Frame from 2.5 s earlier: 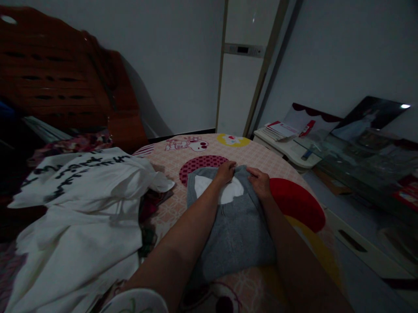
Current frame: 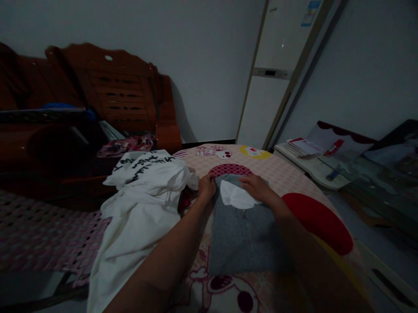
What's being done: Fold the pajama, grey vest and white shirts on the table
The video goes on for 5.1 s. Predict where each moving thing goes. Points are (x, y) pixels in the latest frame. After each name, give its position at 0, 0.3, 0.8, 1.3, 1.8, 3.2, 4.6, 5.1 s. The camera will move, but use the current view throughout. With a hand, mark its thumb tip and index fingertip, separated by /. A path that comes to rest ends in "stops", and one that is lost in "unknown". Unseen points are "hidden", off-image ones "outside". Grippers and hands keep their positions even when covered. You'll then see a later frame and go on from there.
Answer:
right hand: (242, 185)/(237, 187) (229, 187)/(227, 188) (229, 187)/(227, 188) (230, 191)/(229, 192) (241, 177)/(236, 173) (239, 182)/(240, 180) (244, 186)/(239, 185) (242, 191)/(243, 194)

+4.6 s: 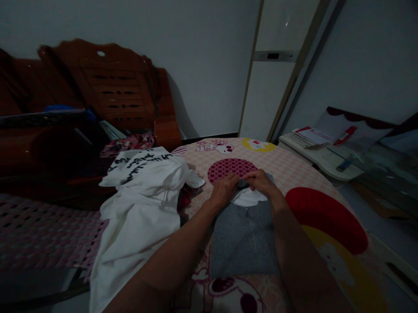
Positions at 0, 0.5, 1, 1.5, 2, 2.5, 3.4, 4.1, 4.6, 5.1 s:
left hand: (234, 185)/(237, 185) (234, 185)/(237, 185) (234, 185)/(238, 184) (234, 185)/(237, 185) (234, 184)/(234, 180) (229, 179)/(227, 168) (223, 172)/(224, 173) (225, 183)/(224, 183) (225, 173)/(226, 178) (215, 176)/(221, 173)
right hand: (246, 181)/(240, 181) (245, 186)/(245, 190) (245, 181)/(246, 185) (243, 179)/(243, 181) (239, 176)/(241, 176) (233, 184)/(226, 170) (237, 179)/(231, 176) (233, 182)/(226, 178) (231, 184)/(226, 176) (227, 180)/(221, 175)

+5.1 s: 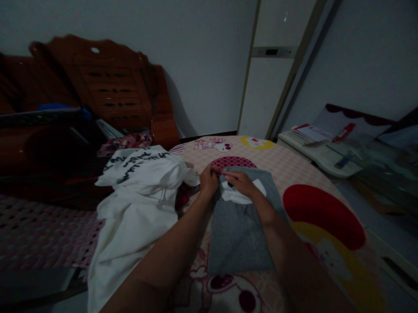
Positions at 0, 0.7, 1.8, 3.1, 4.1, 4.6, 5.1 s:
left hand: (213, 174)/(219, 172) (216, 176)/(219, 175) (219, 177)/(220, 176) (218, 179)/(222, 176) (238, 186)/(242, 186) (241, 191)/(243, 187) (245, 204)/(248, 203)
right hand: (225, 178)/(219, 173) (228, 179)/(221, 175) (226, 178)/(224, 165) (239, 184)/(233, 180) (258, 184)/(249, 185) (258, 185)/(252, 187) (265, 187)/(260, 190)

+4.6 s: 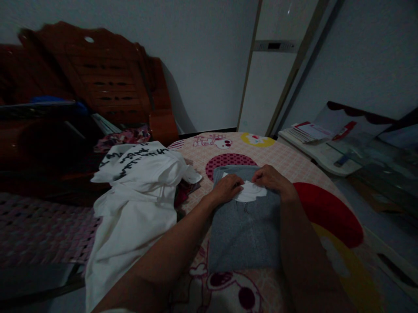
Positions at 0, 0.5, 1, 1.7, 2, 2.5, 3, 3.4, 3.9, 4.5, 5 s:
left hand: (241, 188)/(243, 185) (245, 201)/(248, 201) (258, 215)/(259, 215) (257, 219)/(259, 222) (243, 185)/(246, 187) (245, 201)/(243, 198) (234, 191)/(231, 191) (226, 195)/(228, 191) (223, 186)/(225, 183) (236, 201)/(240, 196) (221, 174)/(219, 165)
right hand: (259, 183)/(252, 185) (266, 185)/(260, 188) (265, 178)/(260, 178) (263, 186)/(260, 188) (263, 188)/(261, 184) (265, 180)/(261, 182) (270, 174)/(260, 174) (265, 174)/(258, 172) (260, 177)/(256, 174) (281, 157)/(276, 155) (268, 173)/(270, 169)

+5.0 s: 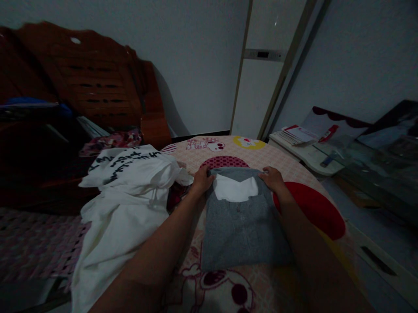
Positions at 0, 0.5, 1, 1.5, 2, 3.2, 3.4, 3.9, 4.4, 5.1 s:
grey vest with white collar: (240, 213) (241, 213) (245, 214) (248, 234) (247, 231) (246, 232) (248, 236) (249, 231) stops
left hand: (214, 176)/(212, 167) (214, 174)/(214, 172) (218, 178)/(222, 165) (215, 233)/(216, 230) (235, 212)/(230, 215) (248, 219)/(254, 211) (253, 226)/(254, 228) (238, 250)/(262, 247) (254, 238)/(260, 242) (256, 232)/(260, 223)
right hand: (259, 174)/(261, 170) (260, 173)/(260, 172) (284, 179)/(283, 171) (286, 218)/(279, 216) (266, 205)/(263, 205) (264, 201)/(257, 196) (264, 201)/(257, 196) (265, 201)/(257, 196) (265, 201)/(256, 196) (261, 208)/(252, 203)

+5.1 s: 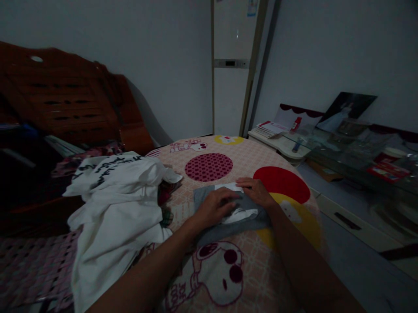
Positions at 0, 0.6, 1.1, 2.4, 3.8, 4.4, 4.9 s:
left hand: (236, 205)/(240, 199) (234, 207)/(233, 191) (233, 206)/(233, 194) (197, 197)/(198, 194) (200, 195)/(202, 194) (199, 200)/(202, 194) (198, 193)/(201, 194)

